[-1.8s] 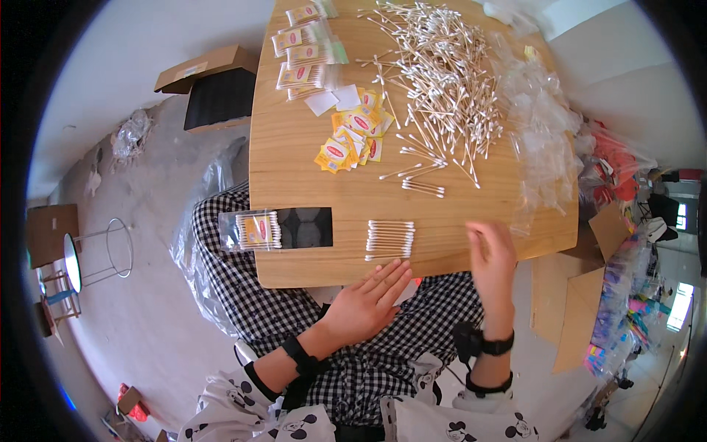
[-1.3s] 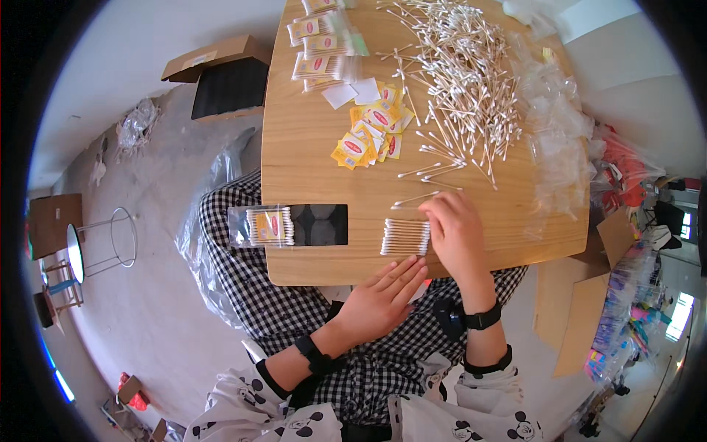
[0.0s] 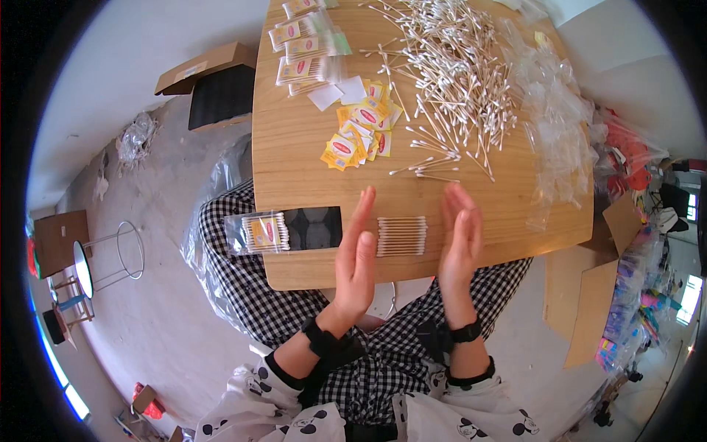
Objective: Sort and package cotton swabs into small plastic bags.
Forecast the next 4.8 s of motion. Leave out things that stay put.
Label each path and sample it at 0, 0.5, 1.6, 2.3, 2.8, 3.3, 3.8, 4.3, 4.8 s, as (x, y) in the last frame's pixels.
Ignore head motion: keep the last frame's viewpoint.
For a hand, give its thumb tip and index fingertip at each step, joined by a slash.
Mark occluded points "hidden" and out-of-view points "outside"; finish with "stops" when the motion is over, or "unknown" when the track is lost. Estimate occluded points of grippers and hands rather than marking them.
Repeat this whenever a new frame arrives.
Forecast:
row of cotton swabs: (401, 236) (395, 243) (345, 227) (301, 229) (284, 230) (277, 230) (278, 229) hidden hidden
small clear bag with yellow label: (257, 232) (257, 232) (281, 229) (293, 233) (292, 232) (279, 231) (281, 229) (263, 231) (263, 231)
bunch of cotton swabs: hidden hidden hidden hidden hidden hidden hidden (437, 161) (433, 145)
left hand: (365, 232)/(365, 195) (350, 242)/(356, 200) (256, 196)/(257, 211) (269, 191)/(279, 209) (268, 192)/(276, 214) (244, 192)/(259, 216) (253, 191)/(264, 210) (233, 197)/(228, 190) (390, 206)/(392, 174)
right hand: (465, 211)/(456, 186) (423, 223)/(428, 198) (366, 196)/(355, 153) (322, 195)/(309, 154) (299, 199)/(286, 162) (331, 197)/(336, 161) (304, 209)/(313, 169) (445, 181)/(430, 146) (431, 155)/(436, 128)

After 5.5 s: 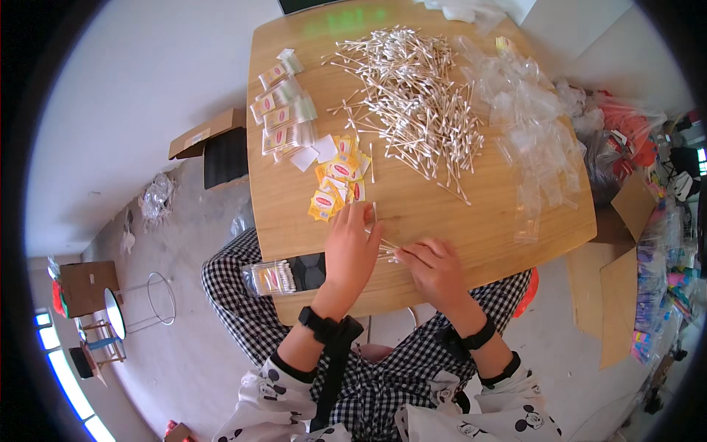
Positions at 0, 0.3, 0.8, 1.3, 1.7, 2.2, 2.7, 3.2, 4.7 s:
bunch of cotton swabs: (389, 251) (396, 250) (393, 254) (394, 279) (389, 271) (389, 249) (388, 269) (394, 241) (390, 242)
left hand: (373, 224)/(368, 207) (390, 246)/(394, 232) (418, 274)/(400, 232) (429, 309)/(401, 262) (428, 298)/(396, 252) (427, 269)/(393, 216) (428, 301)/(397, 254) (409, 261)/(390, 221) (385, 277)/(383, 272)
right hand: (409, 267)/(400, 253) (408, 259)/(403, 245) (441, 257)/(443, 232) (457, 207)/(461, 204) (417, 252)/(416, 248) (441, 237)/(438, 225) (407, 246)/(403, 244) (431, 266)/(442, 244) (431, 264)/(434, 235)

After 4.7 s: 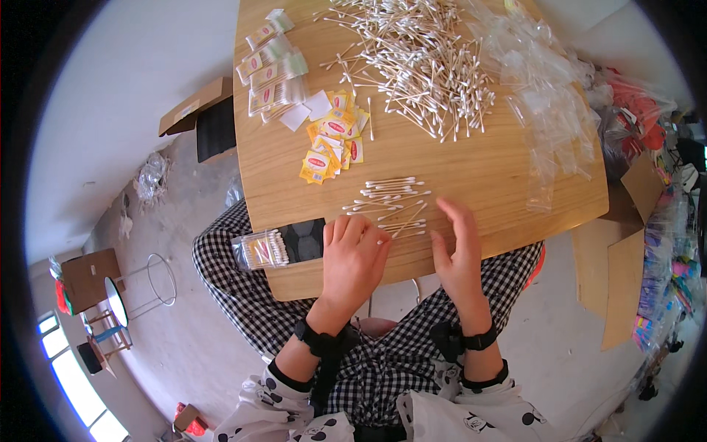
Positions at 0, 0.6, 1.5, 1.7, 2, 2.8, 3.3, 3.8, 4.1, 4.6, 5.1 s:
bunch of cotton swabs: (392, 207) (390, 206) (392, 211) (392, 211) (393, 213) (392, 215) (396, 223) stops
left hand: (386, 245)/(385, 240) (388, 251)/(386, 241) (364, 208)/(360, 200) (365, 212)/(359, 205) (388, 259)/(386, 251) (426, 253)/(387, 192) (383, 243)/(334, 194) (356, 234)/(337, 184) (312, 236)/(327, 187) (395, 250)/(360, 196) (418, 277)/(400, 224)
right hand: (438, 231)/(441, 199) (413, 229)/(411, 221) (404, 250)/(407, 235) (412, 238)/(422, 214) (448, 231)/(457, 212) (460, 210)/(459, 207) (425, 201)/(423, 196) (450, 214)/(457, 192) (456, 219)/(448, 186) (426, 229)/(451, 194) (430, 248)/(439, 208)

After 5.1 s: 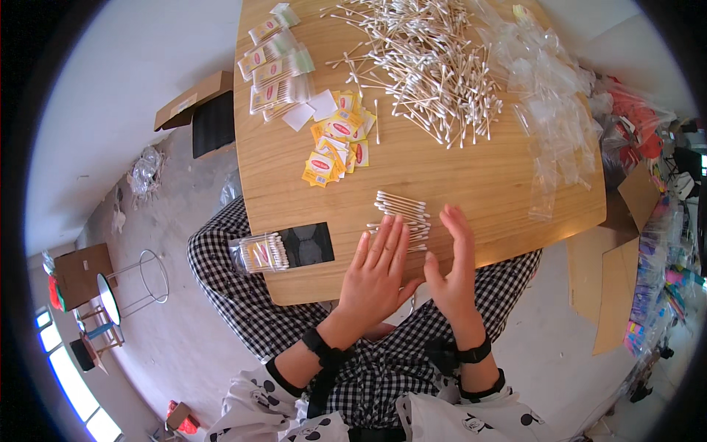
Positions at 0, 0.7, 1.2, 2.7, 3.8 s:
right hand: (432, 253)/(444, 214) (412, 210)/(409, 203) (410, 215)/(410, 203) (438, 230)/(438, 221) (436, 235)/(437, 224)

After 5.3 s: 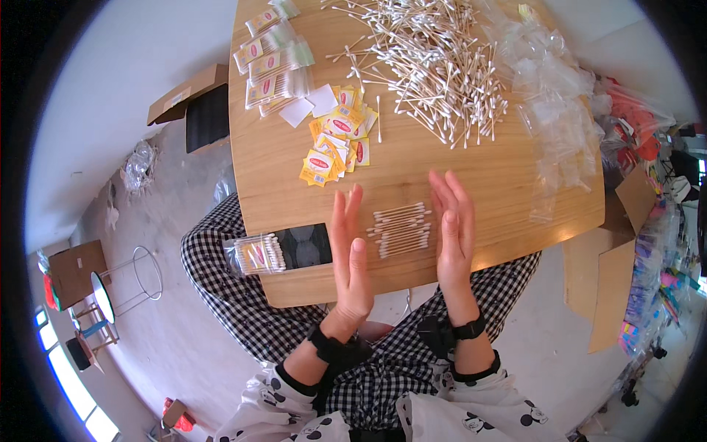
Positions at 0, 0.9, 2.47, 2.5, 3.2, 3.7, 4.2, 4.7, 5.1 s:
left hand: (362, 240)/(339, 191) (325, 252)/(344, 194) unknown
right hand: (446, 210)/(446, 174) (466, 237)/(447, 189) (440, 245)/(430, 248) (440, 245)/(430, 247) (441, 242)/(431, 238) (441, 237)/(432, 234) (441, 231)/(430, 229) (441, 227)/(430, 222) (440, 227)/(430, 219)

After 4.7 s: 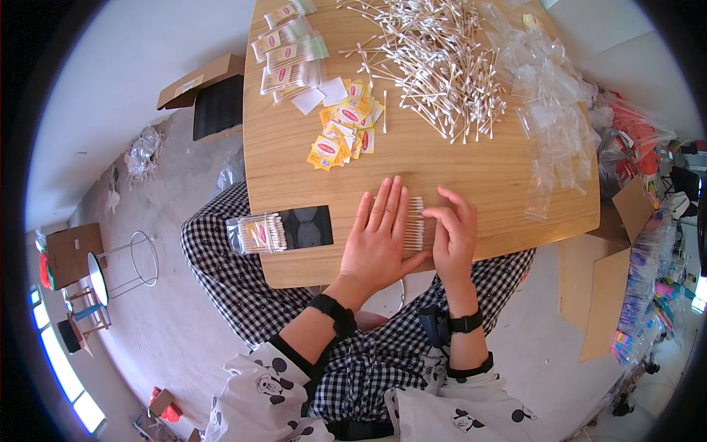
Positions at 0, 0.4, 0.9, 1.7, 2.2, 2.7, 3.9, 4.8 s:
small clear bag with yellow label: (255, 233) (255, 233) (255, 233) (255, 233) (255, 233) (255, 233) (255, 233) (278, 233)
bunch of cotton swabs: hidden hidden (403, 227) (397, 233) (389, 245) (386, 244) (343, 228) (329, 223)
right hand: (439, 220)/(428, 214) (438, 220)/(428, 211) (421, 203)/(424, 200) (438, 224)/(433, 202) (404, 215)/(409, 183) (389, 217)/(384, 180) (342, 198)/(328, 164) (333, 194)/(318, 158)

